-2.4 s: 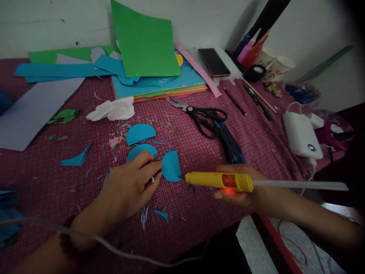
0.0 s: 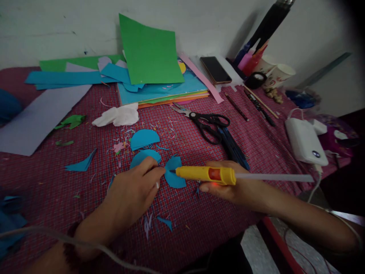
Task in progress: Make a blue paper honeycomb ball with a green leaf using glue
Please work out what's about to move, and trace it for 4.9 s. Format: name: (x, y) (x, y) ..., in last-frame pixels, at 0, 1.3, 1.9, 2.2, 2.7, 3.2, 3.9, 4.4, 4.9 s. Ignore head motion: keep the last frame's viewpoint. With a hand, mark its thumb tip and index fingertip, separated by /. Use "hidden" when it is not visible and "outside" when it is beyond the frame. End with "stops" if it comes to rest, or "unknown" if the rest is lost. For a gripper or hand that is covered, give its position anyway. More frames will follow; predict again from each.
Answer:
yellow hot glue gun: (210, 174) (216, 178) (230, 165) (225, 171) (208, 167) (209, 173) (223, 178) (249, 180) (247, 128)
left hand: (157, 178)/(165, 174) (157, 177)/(165, 173) (156, 177)/(164, 174) (156, 178)/(164, 174) (155, 178)/(164, 174) (156, 177)/(164, 175) (155, 178)/(165, 173) (154, 178)/(165, 173) (143, 171)/(150, 168)
right hand: (197, 186)/(204, 184) (203, 192)/(207, 187) (211, 180)/(203, 172) (208, 186)/(200, 176) (196, 180)/(191, 174) (197, 184)/(198, 180) (209, 189)/(216, 187) (231, 192)/(232, 186) (242, 139)/(243, 131)

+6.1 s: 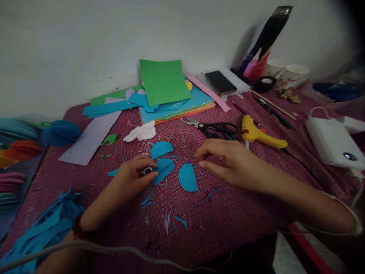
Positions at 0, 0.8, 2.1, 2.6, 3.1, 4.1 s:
blue paper semicircle: (163, 170) (182, 163) (173, 193) (175, 196) (175, 196) (166, 163)
left hand: (157, 172)/(157, 169) (177, 167)/(177, 172) (177, 174)/(182, 192) (178, 183)/(182, 196) (175, 190)/(187, 194) (157, 172)/(162, 168)
right hand: (201, 161)/(198, 162) (189, 152)/(183, 155) (180, 190)/(185, 186) (181, 192)/(186, 189) (182, 191)/(185, 189) (195, 165)/(187, 154)

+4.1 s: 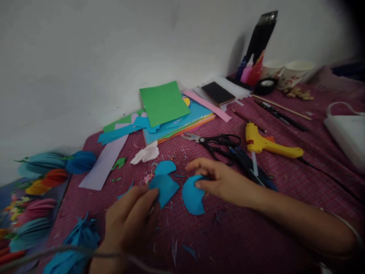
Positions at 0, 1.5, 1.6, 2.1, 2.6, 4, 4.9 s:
blue paper semicircle: (166, 190) (181, 200) (182, 198) (184, 202) (189, 199) (189, 199) (193, 197)
left hand: (157, 200)/(162, 195) (165, 222)/(178, 213) (168, 216)/(179, 210) (173, 217)/(181, 212) (177, 216)/(189, 211) (177, 219)/(187, 215) (184, 213)/(191, 212)
right hand: (196, 188)/(187, 177) (213, 196)/(206, 201) (215, 203)/(208, 206) (215, 209)/(204, 207) stops

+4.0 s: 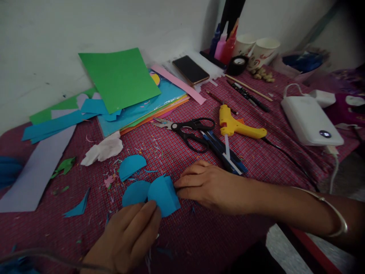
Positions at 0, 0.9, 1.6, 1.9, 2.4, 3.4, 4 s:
left hand: (146, 226)/(160, 216) (154, 219)/(164, 211) (157, 216)/(165, 211) (157, 214)/(165, 210) (160, 213)/(167, 210) (161, 214)/(167, 210) (163, 221)/(167, 218)
right hand: (189, 200)/(179, 200) (189, 200)/(179, 200) (189, 199)/(180, 199) (189, 200)/(179, 200) (189, 200)/(179, 199) (188, 201)/(176, 200) (181, 196)/(168, 193)

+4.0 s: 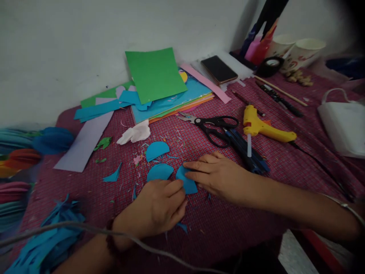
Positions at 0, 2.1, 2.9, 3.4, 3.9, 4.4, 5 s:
yellow hot glue gun: (258, 126) (292, 144) (231, 174) (230, 171) (235, 181) (242, 191) (235, 182)
left hand: (183, 198)/(185, 197) (146, 176)/(149, 177) (170, 221)/(182, 216) (170, 214)/(182, 215) (167, 213)/(179, 217) (169, 209)/(181, 215) (168, 208)/(179, 218)
right hand: (198, 183)/(187, 178) (256, 159)/(249, 143) (220, 184)/(219, 178) (217, 180)/(223, 180) unknown

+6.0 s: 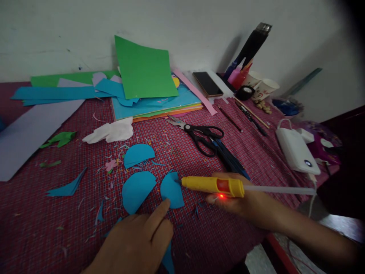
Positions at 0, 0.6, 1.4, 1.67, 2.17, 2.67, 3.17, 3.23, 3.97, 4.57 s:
yellow hot glue gun: (217, 185) (207, 182) (211, 196) (211, 196) (219, 206) (223, 203) (207, 189) (207, 188) (219, 191) (208, 178)
blue paper semicircle: (168, 260) (168, 266) outside (161, 257) (160, 254) (161, 251) (163, 258) (163, 258) (161, 259) (171, 238)
left hand: (145, 230)/(159, 238) (155, 232)/(161, 245) (148, 239)/(158, 247) (142, 226)/(153, 234) (142, 225)/(154, 233) (143, 224)/(153, 233) (146, 228)/(153, 237) (144, 228)/(152, 238) (142, 230)/(151, 240) (143, 240)/(153, 240)
right hand: (206, 198)/(209, 191) (197, 194)/(198, 189) (197, 208)/(212, 206) (198, 209)/(212, 207) (207, 221)/(223, 215) (209, 219)/(223, 214) (196, 202)/(198, 198) (196, 200)/(196, 196) (206, 201)/(209, 195) (198, 189)/(197, 186)

